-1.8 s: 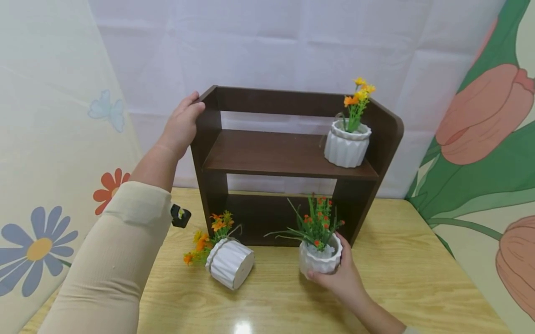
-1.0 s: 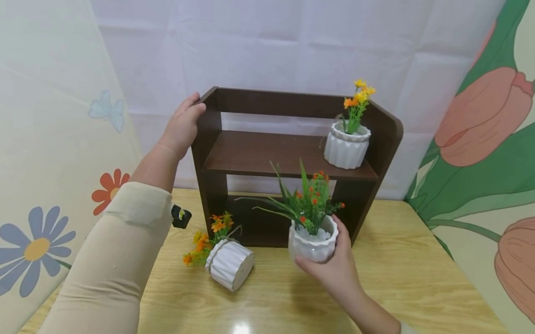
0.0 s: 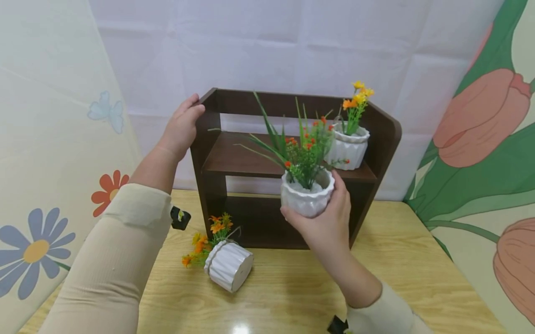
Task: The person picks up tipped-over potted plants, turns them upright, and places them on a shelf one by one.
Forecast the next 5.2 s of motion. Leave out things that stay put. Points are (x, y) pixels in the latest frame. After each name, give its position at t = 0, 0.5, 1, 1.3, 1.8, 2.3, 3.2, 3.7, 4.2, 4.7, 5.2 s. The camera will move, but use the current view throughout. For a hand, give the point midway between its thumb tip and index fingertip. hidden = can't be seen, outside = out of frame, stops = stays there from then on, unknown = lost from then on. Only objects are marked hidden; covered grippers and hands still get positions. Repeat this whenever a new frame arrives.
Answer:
white pot with grass and small red flowers: (307, 192) (303, 172) (299, 158) (300, 151) (300, 145) (301, 143) (296, 140) stops
right hand: (298, 190) (294, 171) (291, 155) (292, 149) (291, 141) (292, 138) (286, 135) (285, 135) (285, 135) (288, 137) (286, 142)

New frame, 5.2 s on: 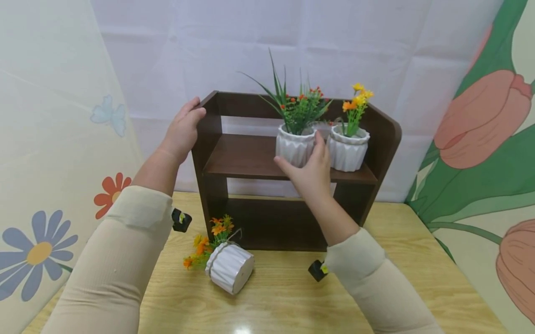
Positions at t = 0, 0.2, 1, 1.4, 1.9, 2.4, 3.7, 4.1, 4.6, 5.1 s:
right hand: (288, 143) (287, 148) (264, 176) (254, 188) (234, 213) (222, 233) (208, 260) stops

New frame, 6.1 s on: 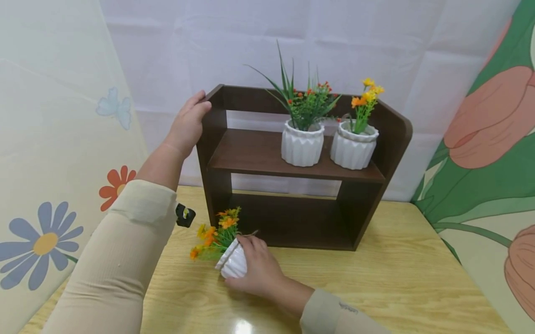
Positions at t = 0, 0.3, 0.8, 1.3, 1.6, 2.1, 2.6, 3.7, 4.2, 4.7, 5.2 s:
white pot with yellow and orange flowers: (235, 260) (239, 259) (244, 258) (247, 258) (249, 259) (252, 259) (258, 262) (268, 265) stops
right hand: (222, 257) (228, 256) (235, 255) (239, 254) (242, 257) (246, 258) (253, 259) (263, 261) stops

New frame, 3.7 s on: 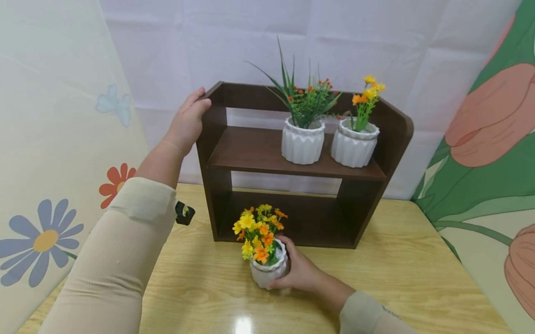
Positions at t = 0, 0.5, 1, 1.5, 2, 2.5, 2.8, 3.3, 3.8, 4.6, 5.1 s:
white pot with yellow and orange flowers: (268, 263) (270, 263) (270, 263) (271, 261) (270, 251) (270, 229) (265, 210) (255, 174) (248, 150) (245, 133) (243, 132)
right hand: (263, 258) (265, 260) (266, 261) (266, 258) (264, 247) (263, 223) (258, 206) (248, 171) (241, 146) (237, 128) (234, 126)

